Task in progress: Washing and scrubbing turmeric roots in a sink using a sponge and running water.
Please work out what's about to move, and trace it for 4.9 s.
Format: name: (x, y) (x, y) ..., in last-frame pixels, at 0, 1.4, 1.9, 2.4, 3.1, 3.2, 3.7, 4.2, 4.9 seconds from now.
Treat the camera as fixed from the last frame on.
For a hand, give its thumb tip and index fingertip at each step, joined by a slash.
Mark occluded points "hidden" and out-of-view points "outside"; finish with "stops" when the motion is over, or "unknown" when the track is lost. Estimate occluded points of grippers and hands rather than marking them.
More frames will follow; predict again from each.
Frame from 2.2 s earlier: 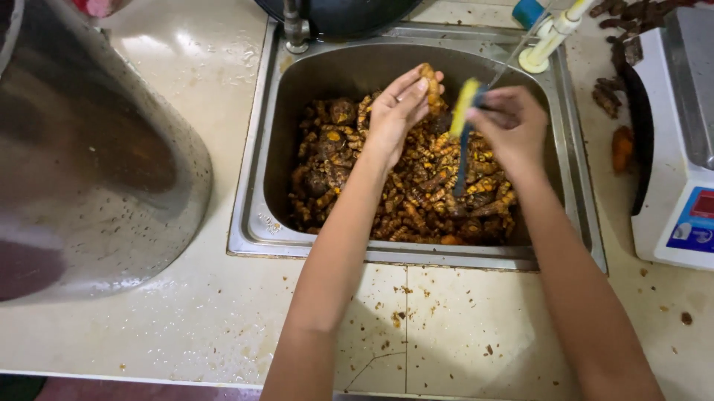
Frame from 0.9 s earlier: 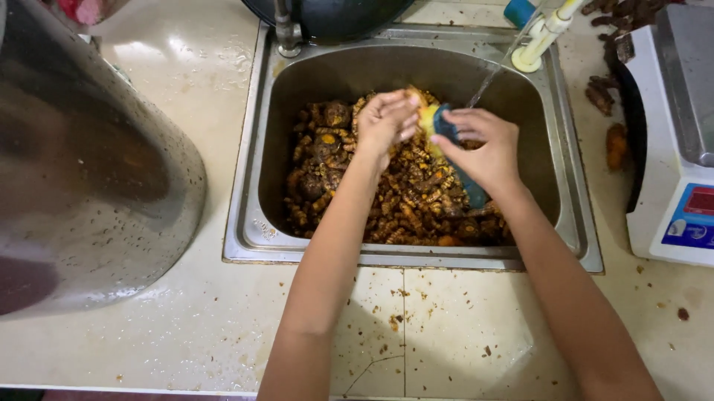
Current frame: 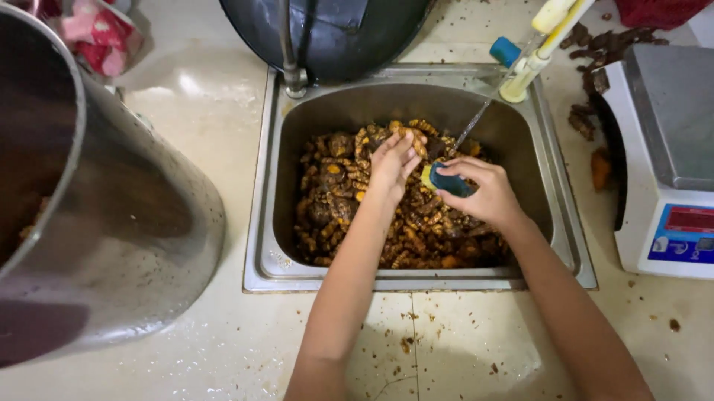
blue-handled yellow sponge brush: (443, 180) (465, 160) (476, 152) (481, 150) (472, 162) (470, 163) (447, 197) (447, 197) (424, 178)
small orange turmeric root: (411, 138) (438, 163) (368, 48) hidden hidden hidden hidden hidden hidden
left hand: (412, 134)/(409, 131) (436, 162)/(436, 146) (343, 78)/(353, 66) unknown
right hand: (438, 192)/(437, 173) (450, 166)/(460, 144) (467, 144)/(486, 129) (468, 143)/(487, 128) (458, 165)/(474, 142) (457, 163)/(473, 140) (441, 178)/(427, 170) (475, 91)/(472, 87) (431, 196)/(442, 170)

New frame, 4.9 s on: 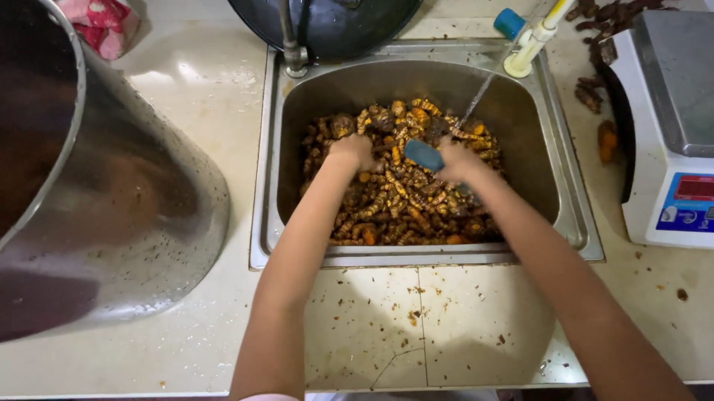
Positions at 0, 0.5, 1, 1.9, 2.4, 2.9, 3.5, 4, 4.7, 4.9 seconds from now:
blue-handled yellow sponge brush: (426, 157) (473, 118) (486, 101) (476, 94) (478, 102) (473, 102) (457, 125) (451, 130) (451, 128) (460, 129)
round brown turmeric bulb: (437, 128) (437, 128) (437, 128) (438, 105) (451, 116) (449, 122) (440, 139) (430, 138) (433, 127) (436, 121)
left hand: (374, 173)/(364, 158) (426, 159)/(430, 148) (399, 113)/(399, 110) (435, 92)/(430, 92) (446, 113)/(432, 114) (450, 119)/(434, 120) (442, 122)/(437, 124) (442, 115)/(438, 121) (442, 119)/(436, 112) (444, 110)/(435, 103)
right hand: (434, 176)/(444, 149) (474, 133)/(475, 116) (486, 119)/(480, 112) (479, 118)/(483, 87) (484, 127)/(481, 107) (477, 127)/(478, 108) (456, 144)/(462, 104) (460, 142)/(451, 114) (456, 143)/(456, 110) (455, 146)/(464, 112)

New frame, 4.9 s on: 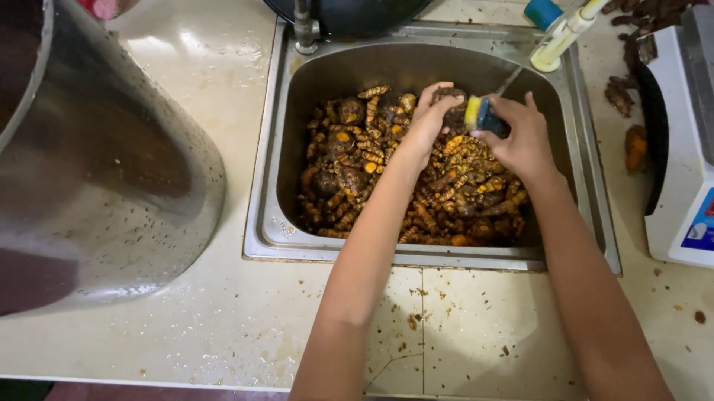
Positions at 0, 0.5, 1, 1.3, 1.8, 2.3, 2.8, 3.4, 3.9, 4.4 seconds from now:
blue-handled yellow sponge brush: (481, 116) (486, 107) (511, 86) (523, 88) (483, 94) (489, 80) (494, 83) (494, 103) (488, 98) (497, 96)
round brown turmeric bulb: (452, 107) (453, 97) (474, 98) (484, 102) (456, 108) (475, 126) (469, 115) (461, 97) (458, 101) (464, 93)
left hand: (463, 95)/(453, 87) (455, 82)/(451, 70) (468, 90)/(453, 90) (483, 95)/(471, 103) (455, 81)/(451, 97) (490, 111)/(480, 113) (468, 93)/(456, 101) (454, 87)/(442, 95) (453, 90)/(441, 99) (453, 84)/(446, 90)
right hand: (471, 135)/(484, 99) (473, 125)/(497, 94) (495, 101)/(535, 67) (501, 96)/(536, 67) (470, 110)/(492, 72) (485, 102)/(502, 63) (484, 99)/(510, 60) (489, 119)/(502, 81) stops

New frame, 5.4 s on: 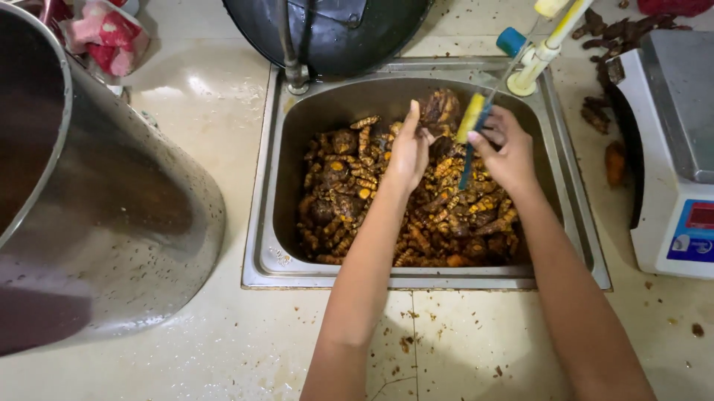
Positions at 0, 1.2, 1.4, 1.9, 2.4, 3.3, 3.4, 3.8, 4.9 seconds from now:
round brown turmeric bulb: (440, 109) (443, 118) (445, 120) (452, 127) (452, 128) (451, 133) (449, 134) stops
left hand: (419, 99)/(423, 101) (427, 99)/(434, 96) (426, 98)/(431, 99) (444, 126)/(441, 122) (444, 124)/(439, 116) (450, 135)/(448, 115) (451, 135)/(448, 115) (453, 136)/(446, 115) (449, 132)/(443, 124)
right hand: (469, 136)/(487, 107) (480, 126)/(501, 96) (477, 129)/(498, 99) (479, 121)/(496, 96) (482, 121)/(498, 96) (462, 136)/(481, 102) (459, 141)/(476, 105) (457, 146)/(475, 106) (460, 143)/(471, 118)

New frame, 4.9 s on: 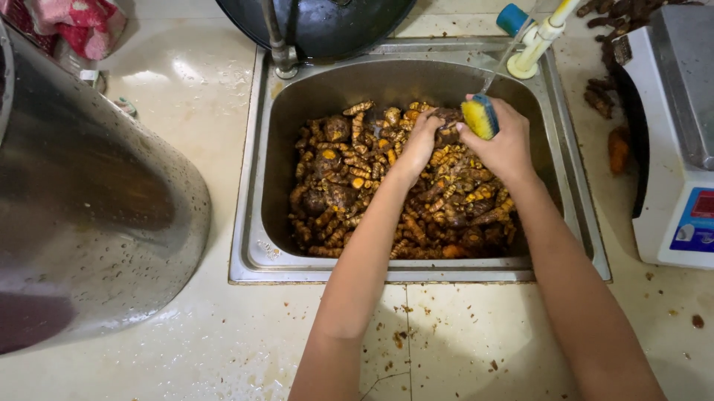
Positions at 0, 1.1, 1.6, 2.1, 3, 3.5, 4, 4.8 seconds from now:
blue-handled yellow sponge brush: (481, 117) (487, 114) (467, 104) (431, 120) (489, 103) (451, 111) (472, 107) (449, 114)
round brown turmeric bulb: (447, 124) (445, 114) (437, 108) (419, 99) (458, 110) (425, 116) (428, 94) (422, 107)
left hand: (446, 117)/(440, 109) (436, 104)/(432, 107) (432, 100)/(426, 100) (415, 96)/(408, 98) (451, 106)/(440, 99) (439, 112)/(429, 94) (419, 92)/(412, 77) (429, 100)/(422, 79)
right hand: (458, 129)/(469, 102) (476, 103)/(499, 90) (452, 117)/(469, 75) (426, 131)/(438, 91) (483, 100)/(504, 72) (438, 118)/(451, 83) (465, 111)/(483, 75) (436, 134)/(449, 97)

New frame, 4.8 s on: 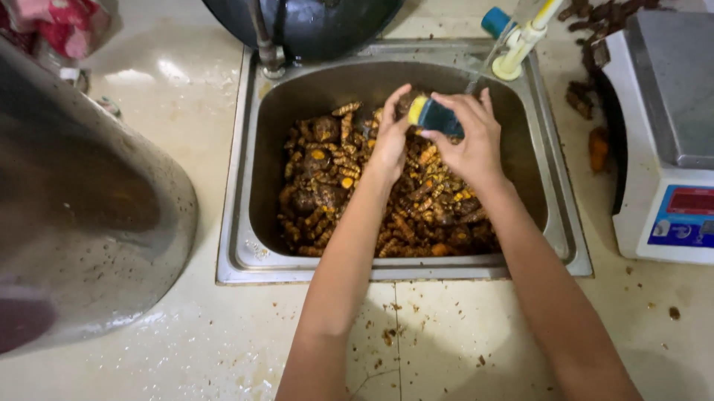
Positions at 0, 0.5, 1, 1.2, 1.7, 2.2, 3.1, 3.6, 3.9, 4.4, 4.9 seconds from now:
blue-handled yellow sponge brush: (434, 116) (444, 126) (463, 103) (454, 107) (454, 113) (447, 117) (466, 109) (476, 107) (480, 97) (453, 115) (444, 120)
round brown turmeric bulb: (408, 109) (415, 110) (427, 126) (424, 118) (421, 119) (416, 117) (430, 110) (445, 113) (447, 111) (428, 122) (407, 108)
left hand: (415, 103)/(407, 82) (416, 107)/(409, 90) (423, 100)/(415, 112) (414, 98)/(411, 112) (413, 102)/(407, 103) (413, 104)/(409, 96) (412, 100)/(412, 99) (425, 106)/(432, 107) (434, 107)/(432, 105) (415, 102)/(423, 117) (393, 89)/(411, 104)
right hand: (422, 136)/(434, 99) (431, 146)/(446, 113) (458, 108)/(479, 75) (452, 115)/(464, 78) (451, 126)/(452, 92) (443, 129)/(448, 95) (461, 115)/(478, 86) (476, 102)/(494, 80) (471, 104)/(493, 72) (445, 123)/(463, 92) (437, 131)/(445, 101)

